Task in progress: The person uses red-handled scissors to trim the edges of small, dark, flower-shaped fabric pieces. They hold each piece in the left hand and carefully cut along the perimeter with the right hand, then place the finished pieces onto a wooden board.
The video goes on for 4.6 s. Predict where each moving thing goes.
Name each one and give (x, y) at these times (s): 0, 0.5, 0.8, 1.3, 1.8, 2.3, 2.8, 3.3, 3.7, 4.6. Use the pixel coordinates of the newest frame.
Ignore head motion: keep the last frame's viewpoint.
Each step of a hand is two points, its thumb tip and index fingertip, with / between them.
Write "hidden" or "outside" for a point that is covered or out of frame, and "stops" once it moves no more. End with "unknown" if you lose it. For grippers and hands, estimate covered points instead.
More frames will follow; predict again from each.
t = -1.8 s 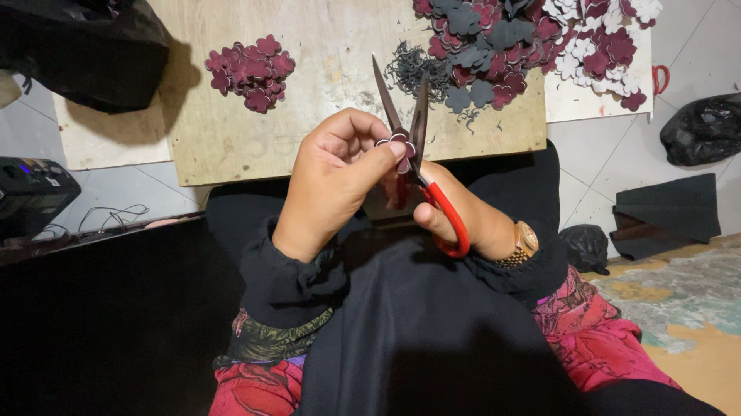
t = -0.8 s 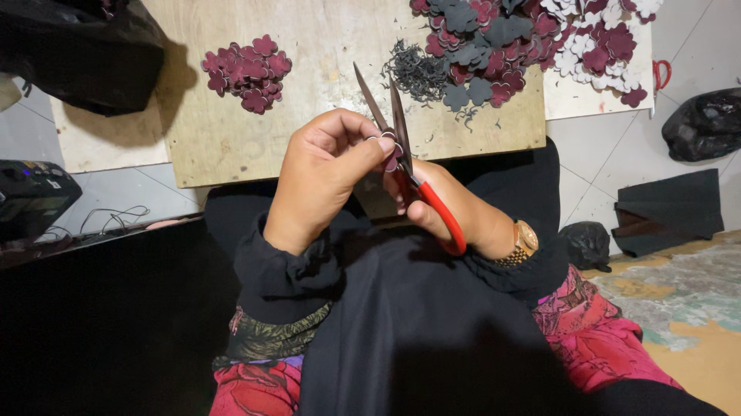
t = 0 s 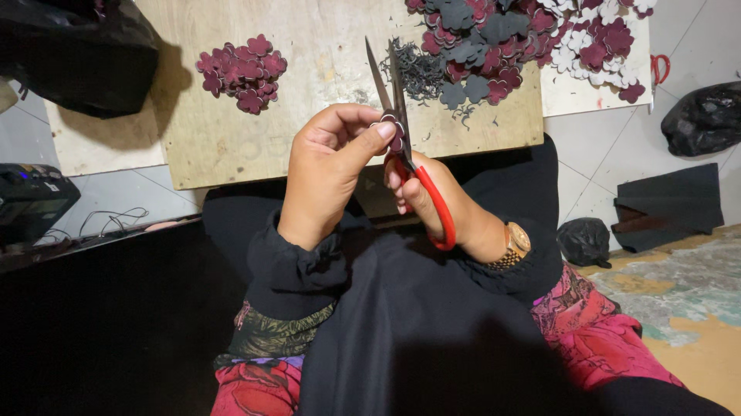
large red-handled scissors: (406, 159) (400, 160) (398, 161) (399, 159) (396, 160) (396, 162) (396, 164) (413, 144) (397, 161) (399, 161)
maroon fabric flower piece: (391, 133) (381, 135) (377, 136) (364, 132) (360, 131) (358, 132) (350, 128) (355, 123) (362, 133) (362, 131)
left hand: (382, 131)/(381, 120) (370, 124)/(372, 121) (370, 126)/(369, 123) (362, 123)/(354, 105) (360, 125)/(345, 95) (360, 127)/(339, 100) (356, 130)/(335, 98) (350, 123)/(343, 110) (359, 128)/(356, 117) (364, 127)/(357, 115)
right hand: (414, 189)/(391, 186) (405, 190)/(392, 188) (404, 197)/(395, 189) (403, 190)/(399, 192) (400, 196)/(394, 192) (401, 196)/(399, 196) (400, 196)/(401, 199) (414, 167)/(405, 180) (401, 202)/(392, 190) (399, 189)/(394, 190)

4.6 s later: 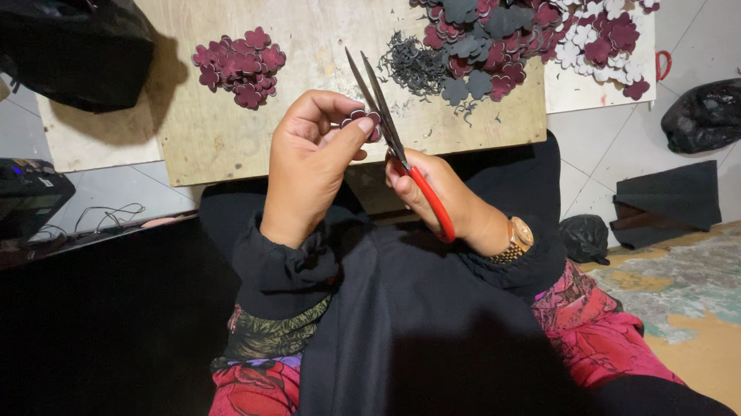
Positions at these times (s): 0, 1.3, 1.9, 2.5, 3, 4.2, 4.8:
large red-handled scissors: (399, 156) (457, 96) (508, 72) (504, 76) (505, 77) (508, 86) (511, 87)
maroon fabric flower piece: (362, 126) (346, 110) (358, 117) hidden hidden hidden hidden
heap of maroon and dark gray fabric flowers: (484, 34) (484, 34) (484, 34) (484, 34) (484, 34) outside (479, 17)
left hand: (364, 121)/(357, 110) (282, 82)/(338, 95) (351, 105)/(352, 99) (306, 90)/(216, 74) (442, 88)/(385, 30) outside outside
right hand: (400, 185)/(394, 186) (452, 112)/(440, 132) (481, 68)/(471, 93) (473, 70)/(467, 87) (473, 67)/(463, 86) (468, 79)/(461, 102) (474, 79)/(464, 101)

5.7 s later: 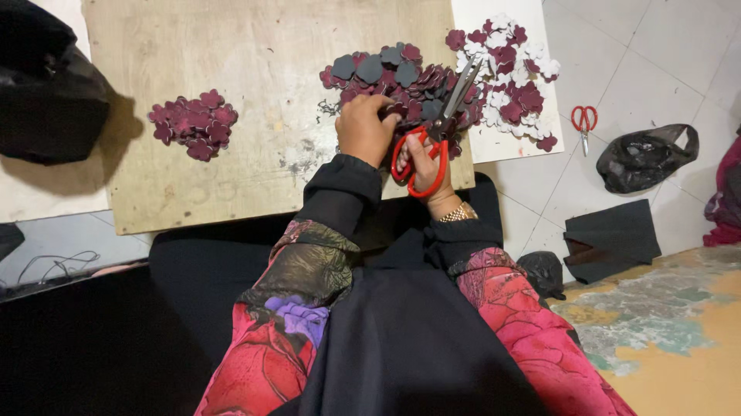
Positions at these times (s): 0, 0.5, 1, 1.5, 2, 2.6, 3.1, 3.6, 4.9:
large red-handled scissors: (439, 129) (440, 125) (432, 129) (436, 122) (385, 182) (372, 194) (371, 196) (369, 195) (374, 203)
maroon fabric flower piece: (395, 111) (381, 96) (354, 115) (367, 146) (352, 141) (347, 146) (347, 150) (344, 153) (351, 171)
left hand: (403, 109)/(394, 95) (386, 97)/(384, 87) (343, 118)/(348, 105) (354, 148)/(363, 134) (342, 151)/(338, 136) (340, 154)/(331, 150) (342, 159)/(332, 155) (340, 161)/(329, 157) (350, 171)/(345, 168)
right hand: (406, 118)/(401, 136) (402, 107)/(397, 129) (395, 116)/(382, 132) (380, 151)/(394, 151) (365, 227)/(363, 205) (364, 243)/(349, 205) (360, 241)/(346, 200) (371, 234)/(360, 216) (380, 248)/(349, 209)

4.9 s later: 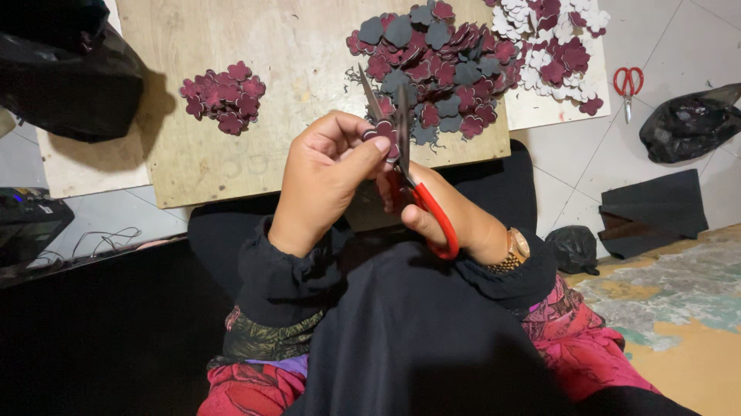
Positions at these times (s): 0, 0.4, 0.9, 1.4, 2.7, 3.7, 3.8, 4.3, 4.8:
maroon fabric flower piece: (382, 140) (386, 145) (390, 148) (394, 153) (385, 151) (379, 147) (378, 147) (361, 135) (358, 129)
left hand: (380, 140)/(376, 137) (383, 150)/(378, 145) (385, 147)/(382, 146) (387, 153)/(384, 148) (378, 145)/(373, 141) (372, 141)/(367, 138) (372, 139)/(367, 136) (362, 139)/(356, 117) (356, 133)/(351, 106)
right hand: (413, 218)/(379, 181) (415, 215)/(379, 187) (411, 217)/(378, 184) (407, 214)/(376, 176) (407, 207)/(387, 198) (405, 207)/(395, 200) (400, 207)/(395, 202) (414, 189)/(395, 189) (399, 211)/(378, 191)

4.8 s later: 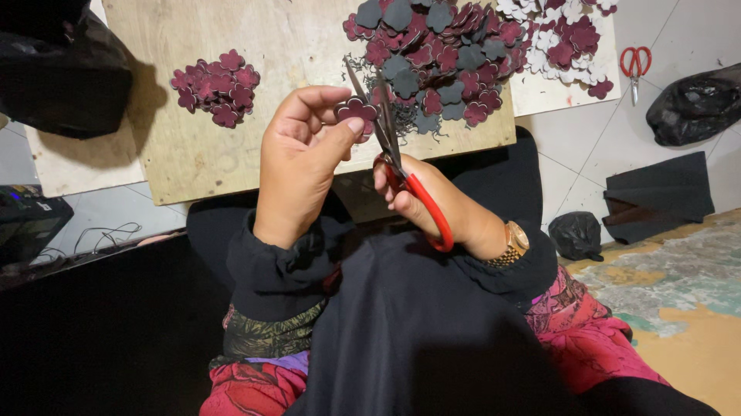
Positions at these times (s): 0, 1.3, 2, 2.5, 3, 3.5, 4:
maroon fabric flower piece: (357, 118) (356, 126) (375, 143) (380, 145) (379, 137) (367, 133) (358, 128)
left hand: (355, 123)/(349, 94) (354, 129)/(333, 109) (371, 146)/(366, 140) (372, 143)/(370, 145) (375, 138)/(371, 137) (362, 133)/(361, 130) (354, 129)/(348, 122)
right hand: (401, 204)/(378, 182) (397, 205)/(391, 199) (419, 207)/(374, 180) (412, 207)/(385, 190) (406, 201)/(391, 192) (405, 199)/(396, 195) (402, 196)/(395, 198)

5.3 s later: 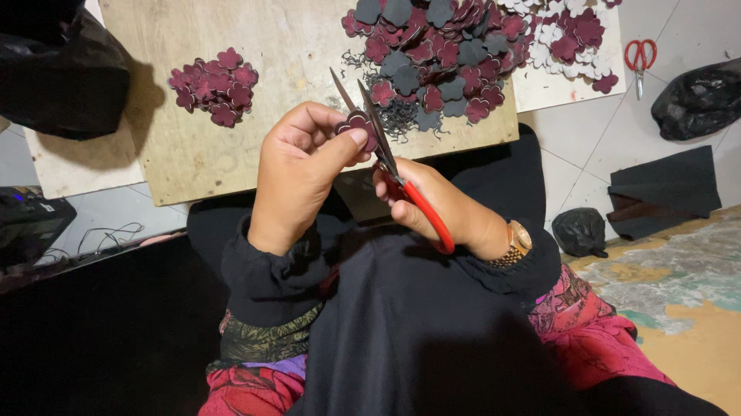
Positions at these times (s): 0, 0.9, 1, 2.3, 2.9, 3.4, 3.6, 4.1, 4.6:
large red-handled scissors: (393, 172) (394, 173) (394, 173) (396, 171) (391, 188) (390, 184) (386, 185) (399, 205) (398, 197)
maroon fabric flower piece: (357, 132) (359, 132) (359, 132) (368, 134) (368, 154) (373, 153) (364, 158) (384, 185) (382, 176)
left hand: (356, 133)/(349, 129) (360, 136)/(347, 129) (359, 135)/(347, 129) (366, 137)/(357, 129) (361, 152)/(353, 150) (367, 149)/(362, 146) (360, 158)/(354, 151) (370, 181)/(367, 182) (367, 174)/(364, 172)
right hand: (396, 212)/(371, 181) (401, 214)/(386, 199) (403, 213)/(388, 200) (413, 229)/(372, 194) (401, 241)/(375, 210) (397, 228)/(380, 215) (395, 239)/(387, 220) (418, 274)/(378, 225) (415, 254)/(393, 221)

